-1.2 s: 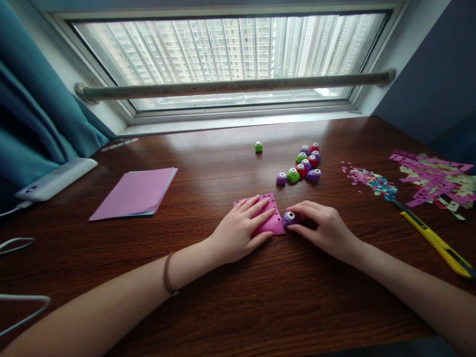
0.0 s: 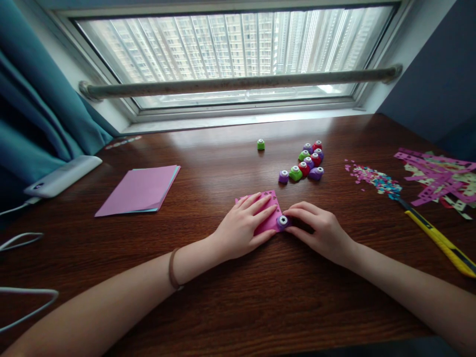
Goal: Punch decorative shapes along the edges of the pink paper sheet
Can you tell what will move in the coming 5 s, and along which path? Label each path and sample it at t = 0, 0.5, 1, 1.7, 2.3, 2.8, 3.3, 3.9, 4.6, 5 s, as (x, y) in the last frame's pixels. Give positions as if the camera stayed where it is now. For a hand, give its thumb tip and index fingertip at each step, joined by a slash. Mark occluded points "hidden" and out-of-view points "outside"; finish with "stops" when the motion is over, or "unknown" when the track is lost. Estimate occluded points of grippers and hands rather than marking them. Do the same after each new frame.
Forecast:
purple craft punch: (283, 222) (284, 222) hidden hidden (288, 215) (299, 191) stops
left hand: (274, 233)/(279, 206) (275, 233)/(276, 198) (276, 237)/(292, 216) (271, 238)/(290, 216) (274, 232)/(281, 207) (274, 233)/(279, 209) stops
right hand: (289, 227)/(284, 217) (292, 230)/(284, 214) (289, 237)/(291, 236) (287, 232)/(291, 236) (293, 219)/(283, 210) (301, 197)/(299, 182) (285, 224)/(283, 225) (287, 222)/(290, 225) (379, 148)/(380, 144) (385, 145)/(389, 144)

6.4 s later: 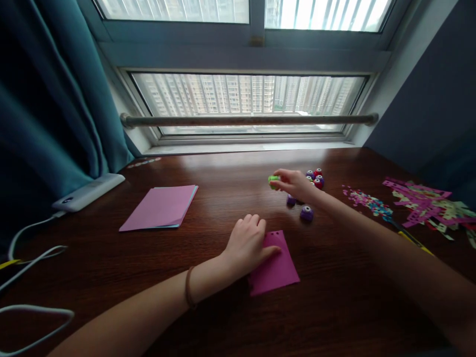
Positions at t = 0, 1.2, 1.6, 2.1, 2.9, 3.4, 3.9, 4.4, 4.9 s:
pink paper sheet with punched edges: (271, 262) (279, 263) (279, 263) (279, 261) (278, 262) (279, 264) (280, 267) stops
green craft punch: (274, 181) (299, 229) stops
left hand: (280, 249)/(264, 234) (278, 235)/(279, 236) (278, 234)/(278, 236) (278, 234)/(278, 235) (278, 234)/(278, 236) (275, 236)/(277, 237) (277, 238)/(279, 238) stops
right hand: (271, 183)/(272, 182) (300, 236)/(294, 226) stops

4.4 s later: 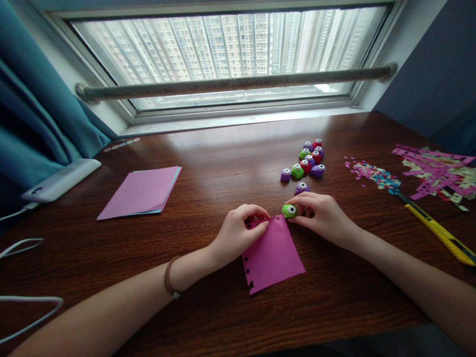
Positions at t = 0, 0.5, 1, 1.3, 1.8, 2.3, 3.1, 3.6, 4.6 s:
pink paper sheet with punched edges: (271, 252) (270, 251) (267, 247) (265, 242) (264, 240) (262, 240) (267, 245) stops
left hand: (267, 222)/(270, 221) (268, 223)/(270, 221) (267, 218)/(269, 219) (264, 215)/(266, 214) (262, 213)/(264, 212) (260, 213)/(264, 212) (261, 210)/(263, 209) (261, 210)/(262, 208) (263, 214)/(265, 212)

